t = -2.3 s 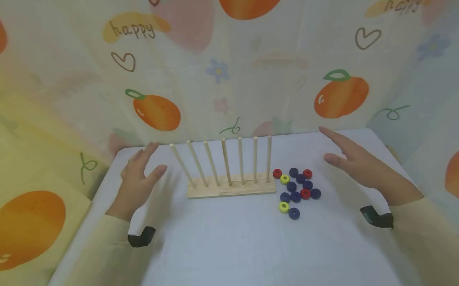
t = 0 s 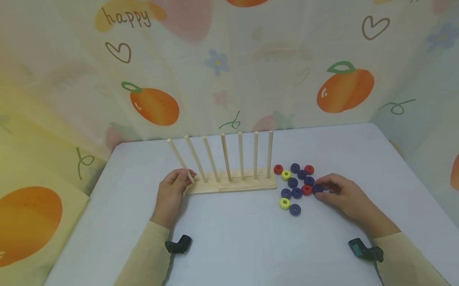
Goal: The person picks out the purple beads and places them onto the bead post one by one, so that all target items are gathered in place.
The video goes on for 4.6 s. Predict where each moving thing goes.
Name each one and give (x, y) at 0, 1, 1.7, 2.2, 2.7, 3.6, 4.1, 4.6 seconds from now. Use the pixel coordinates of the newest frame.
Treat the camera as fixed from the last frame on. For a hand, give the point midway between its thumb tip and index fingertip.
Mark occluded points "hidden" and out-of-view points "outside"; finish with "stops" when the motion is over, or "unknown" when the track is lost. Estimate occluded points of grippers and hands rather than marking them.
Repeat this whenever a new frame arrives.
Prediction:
purple bead: (318, 189) (317, 181) (311, 175) (305, 168) (300, 157) (286, 140) (278, 136) (259, 129)
right hand: (309, 188) (308, 183) (302, 176) (296, 170) (293, 160) (280, 143) (272, 138) (252, 131)

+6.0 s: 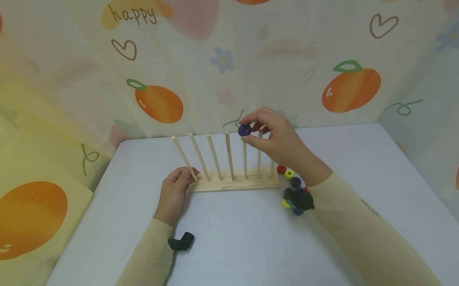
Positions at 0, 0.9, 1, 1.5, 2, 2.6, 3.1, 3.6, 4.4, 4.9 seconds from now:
purple bead: (245, 130) (244, 130) (244, 131) (243, 141) (246, 176) stops
right hand: (238, 133) (237, 133) (238, 134) (237, 136) (238, 133) (255, 116) (273, 117) (287, 129) (302, 141) (302, 145)

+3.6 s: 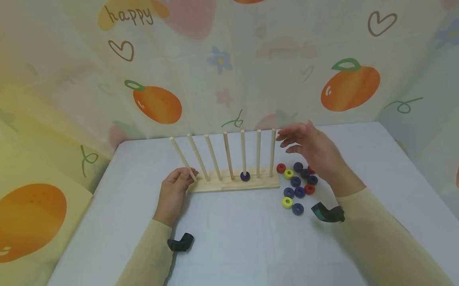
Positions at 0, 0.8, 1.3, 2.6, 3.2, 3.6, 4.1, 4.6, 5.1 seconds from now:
purple bead: (298, 167) (298, 167) (298, 167) (298, 167) (302, 162) (307, 158) (307, 153) (304, 150) (299, 149)
right hand: (286, 129) (301, 141) (301, 145) (289, 168) (294, 162) (300, 159) (300, 153) (296, 150) (292, 151)

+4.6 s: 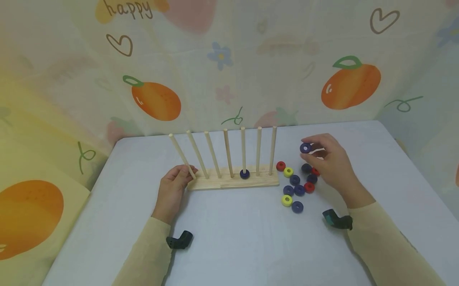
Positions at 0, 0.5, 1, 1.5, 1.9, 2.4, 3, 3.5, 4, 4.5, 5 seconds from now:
purple bead: (306, 148) (301, 147) (291, 151) (276, 148) (262, 140) (252, 132) (242, 129) (240, 129) (242, 128) (243, 127) (244, 170)
right hand: (297, 148) (292, 149) (282, 154) (269, 150) (256, 142) (245, 134) (235, 131) stops

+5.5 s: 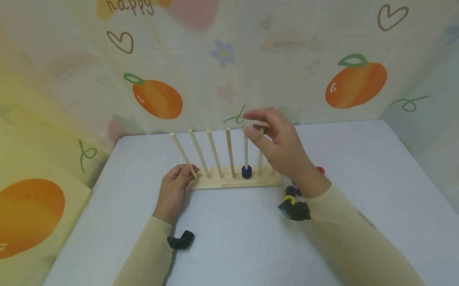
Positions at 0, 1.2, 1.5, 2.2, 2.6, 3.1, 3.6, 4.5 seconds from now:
right hand: (242, 124) (290, 112) (300, 117) (313, 132) (315, 140) (312, 150) (302, 164) (303, 165)

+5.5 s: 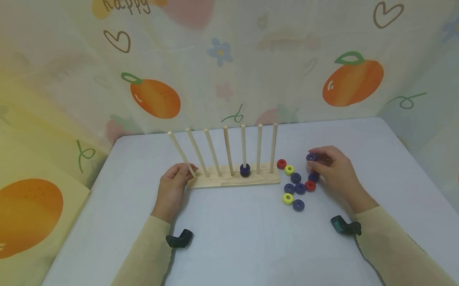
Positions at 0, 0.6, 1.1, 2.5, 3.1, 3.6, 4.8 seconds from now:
purple bead: (312, 157) (306, 155) (302, 157) (273, 129) (253, 118) (243, 113) (242, 130)
right hand: (304, 158) (298, 157) (294, 159) (267, 131) (246, 121) (236, 116) (236, 128)

